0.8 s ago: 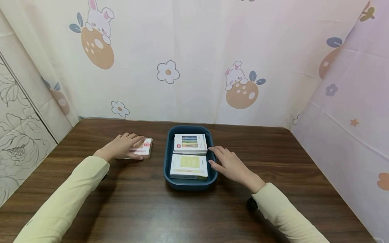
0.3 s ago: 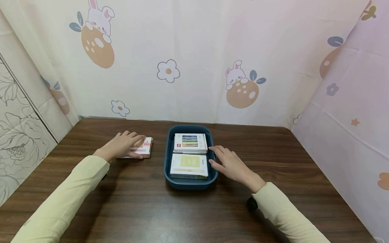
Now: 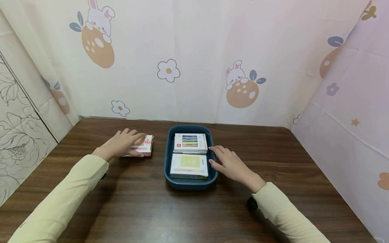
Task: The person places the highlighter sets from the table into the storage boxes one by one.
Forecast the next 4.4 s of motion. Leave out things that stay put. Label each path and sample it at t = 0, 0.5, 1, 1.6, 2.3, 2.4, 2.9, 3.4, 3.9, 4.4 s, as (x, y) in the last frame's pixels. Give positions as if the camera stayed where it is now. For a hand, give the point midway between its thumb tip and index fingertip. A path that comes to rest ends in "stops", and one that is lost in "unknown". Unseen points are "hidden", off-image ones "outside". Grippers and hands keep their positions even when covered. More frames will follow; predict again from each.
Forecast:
white and pink highlighter box: (140, 145) (143, 140) (152, 140) (163, 144) (182, 147) (185, 148) (193, 154) (193, 159) stops
left hand: (150, 146) (152, 141) (162, 141) (174, 145) (195, 150) (197, 150) (206, 155) (206, 161) stops

